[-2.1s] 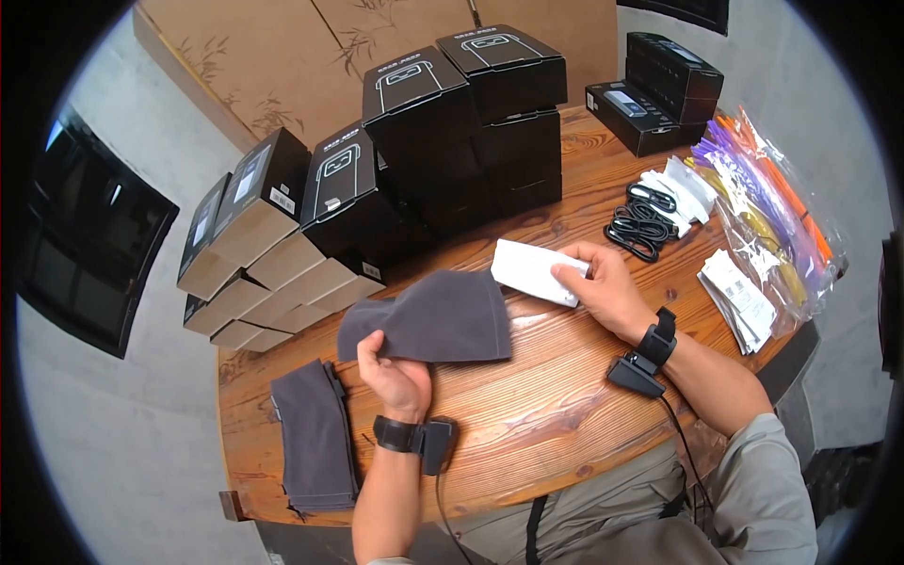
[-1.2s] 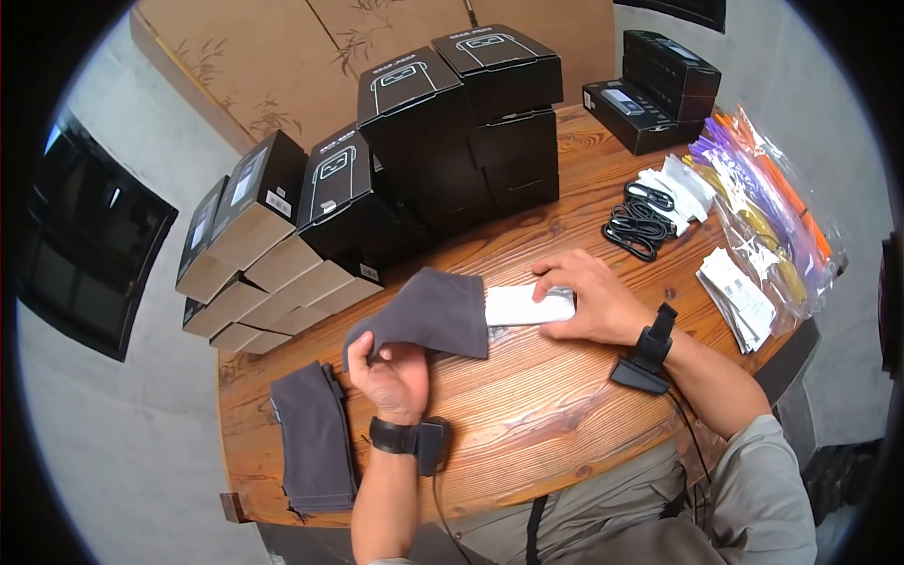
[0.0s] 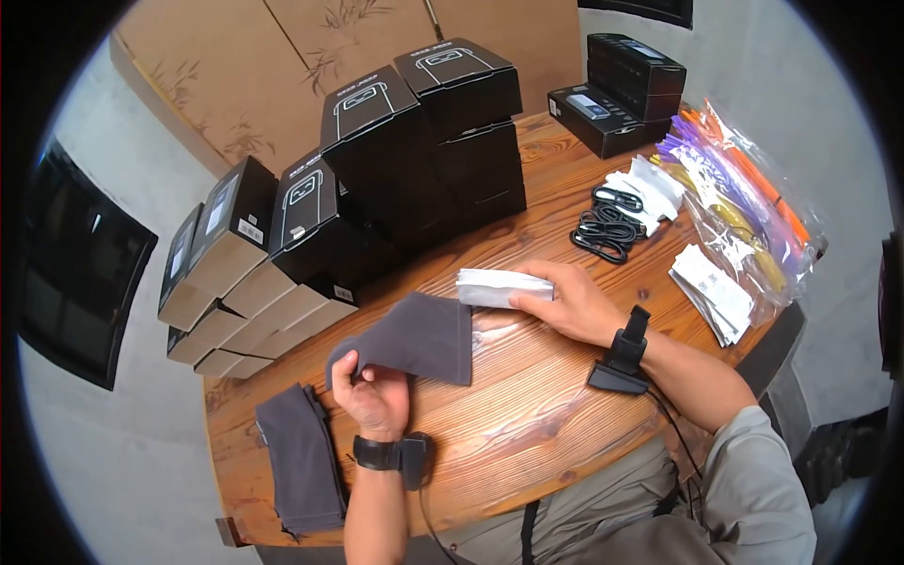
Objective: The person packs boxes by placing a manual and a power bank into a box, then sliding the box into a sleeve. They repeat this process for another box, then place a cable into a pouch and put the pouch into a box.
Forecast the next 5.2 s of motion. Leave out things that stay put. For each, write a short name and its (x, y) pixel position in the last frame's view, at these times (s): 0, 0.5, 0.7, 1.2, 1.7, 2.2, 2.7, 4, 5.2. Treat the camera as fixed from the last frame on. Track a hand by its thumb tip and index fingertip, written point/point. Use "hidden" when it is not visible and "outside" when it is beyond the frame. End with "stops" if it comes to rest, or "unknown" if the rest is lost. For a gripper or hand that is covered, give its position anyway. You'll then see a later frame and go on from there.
white paper packet: (503, 288) (515, 287) (538, 246) (599, 192) (617, 191) (622, 207) stops
flat gray cloth pouch: (411, 339) (414, 340) (415, 341) (417, 344) (422, 360) (453, 380) (471, 366) (480, 360) (295, 459)
left hand: (349, 350)/(357, 374) (349, 348)/(358, 367) (352, 348)/(360, 369) (356, 349)/(362, 364) (363, 362)/(370, 375) (399, 378)/(413, 341) (396, 339)/(423, 321) (467, 367)/(450, 322) (271, 471)/(247, 440)
right hand: (519, 295)/(514, 280) (533, 281)/(532, 274) (554, 245)/(557, 243) (613, 193)/(623, 189) (637, 193)/(649, 157) (523, 288)/(515, 262) (511, 353)/(479, 300) (502, 317)/(493, 302) (505, 304)/(496, 305)

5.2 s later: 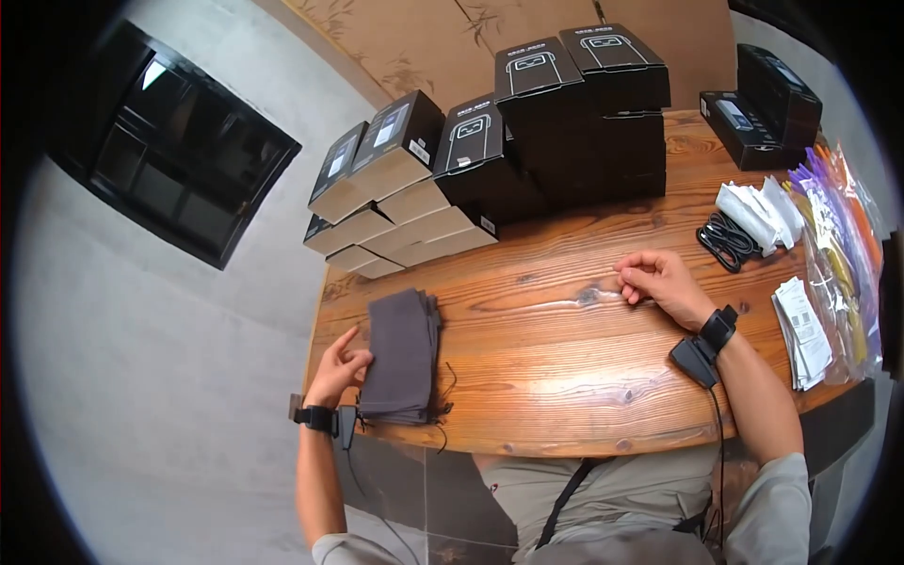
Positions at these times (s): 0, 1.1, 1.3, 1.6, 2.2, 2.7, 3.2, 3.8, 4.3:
flat gray cloth pouch: (397, 355) (414, 346) (414, 349) (402, 346) stops
left hand: (371, 358)/(358, 328) (433, 372)/(385, 324) (422, 359)/(382, 312) (594, 395)/(603, 362) unknown
right hand: (626, 271)/(618, 271) (631, 277)/(621, 278) (632, 277)/(623, 279) (633, 278)/(624, 278) (632, 276)/(621, 277) (629, 273)/(618, 274) (631, 269)/(620, 269) (730, 139)/(731, 133) (753, 147)/(763, 142)

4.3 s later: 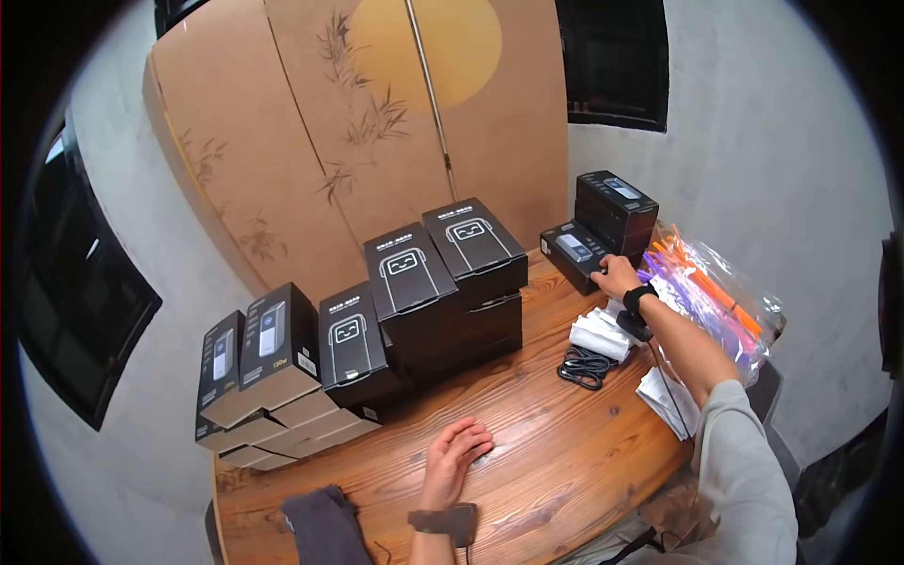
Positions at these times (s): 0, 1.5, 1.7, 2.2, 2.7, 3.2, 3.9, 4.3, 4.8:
black printed box sleeve: (575, 254) (567, 258) (573, 255) (604, 362) (541, 440) (540, 436) stops
left hand: (471, 434)/(473, 421) (471, 435)/(474, 420) (472, 435)/(475, 420) (460, 434)/(468, 418) (467, 440)/(477, 428) (499, 465)/(485, 425) (481, 450)/(474, 443) (478, 448)/(472, 454) (476, 443)/(475, 456)
right hand: (594, 274)/(602, 264) (562, 271)/(593, 246) (582, 255)/(609, 242) (656, 400)/(649, 347) (593, 483)/(593, 414) (601, 473)/(607, 411) (585, 481)/(605, 404) stops

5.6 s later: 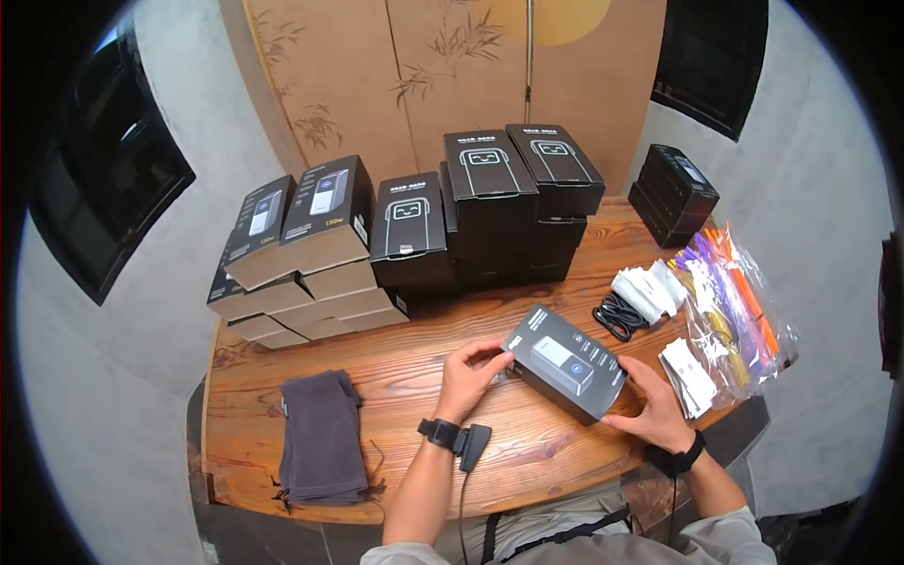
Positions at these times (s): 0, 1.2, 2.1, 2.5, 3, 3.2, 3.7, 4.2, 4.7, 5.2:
black printed box sleeve: (564, 362) (570, 364) (540, 358) (497, 359) (480, 369) (489, 377) (530, 401) (507, 403) (406, 461) (166, 331)
black box with white line drawing: hidden hidden (608, 386) (635, 401) (590, 365) stops
left hand: (510, 357)/(506, 347) (509, 355)/(511, 352) (470, 335)/(474, 347) (429, 329)/(438, 342) (425, 328)/(433, 339) (433, 328)/(438, 340) (477, 340)/(480, 338) (514, 493)/(464, 434) (384, 502)/(350, 481) (167, 387)/(165, 377)
right hand: (611, 421)/(624, 359) (606, 413)/(628, 345) (609, 426)/(630, 356) (668, 448)/(690, 380) (614, 421)/(644, 364) (609, 408)/(627, 363) (566, 442)/(571, 384) (544, 458)/(552, 386) (543, 482)/(529, 432) (569, 451)/(563, 433)

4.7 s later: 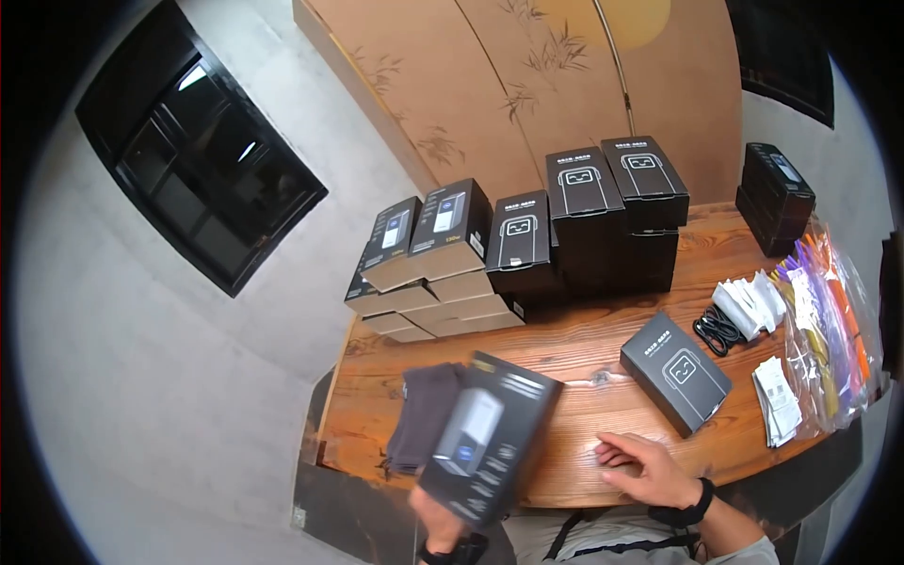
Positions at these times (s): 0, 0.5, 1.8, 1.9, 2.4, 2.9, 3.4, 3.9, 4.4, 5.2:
black printed box sleeve: (489, 438) (305, 320) (354, 259) stops
black box with white line drawing: (675, 371) (675, 371) (675, 371) (675, 371) (675, 371) (679, 372) (617, 381) (613, 381) (612, 389) (612, 401)
left hand: (464, 472)/(442, 450) (300, 364)/(299, 356) (342, 289)/(343, 284) (343, 290)/(343, 285) (339, 321)/(327, 317) (548, 345)/(552, 336) (587, 396)/(587, 337) (583, 394)/(580, 335) (576, 373)/(580, 341) (567, 361)/(575, 354)
right hand: (605, 481)/(605, 432) (640, 458)/(639, 439) (642, 452)/(637, 439) (643, 452)/(638, 439) (647, 454)/(642, 439) (697, 428)/(724, 386) (642, 439)/(663, 382) (631, 440)/(647, 389) (632, 424)/(652, 356) (654, 411)/(656, 370)

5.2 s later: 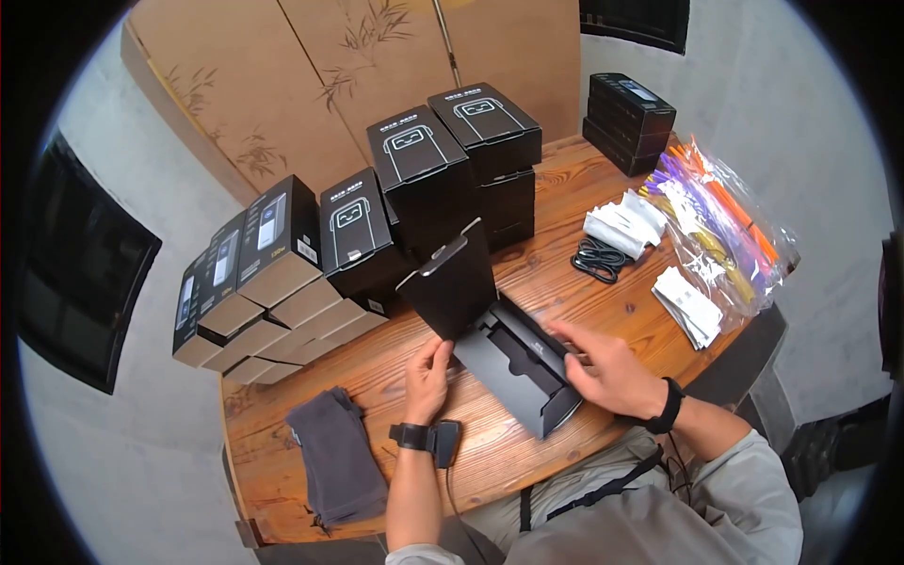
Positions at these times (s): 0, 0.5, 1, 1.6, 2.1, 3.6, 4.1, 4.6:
black box with white line drawing: (514, 367) (515, 372) (509, 380) (510, 381) (507, 379) (500, 382) (498, 383) (498, 399)
right hand: (570, 365)/(556, 322) (561, 373)/(543, 360) (544, 394)/(515, 350) (543, 394)/(515, 357) (536, 386)/(533, 379) (589, 354)/(587, 347) (535, 401)/(522, 391) (502, 426)/(483, 412)

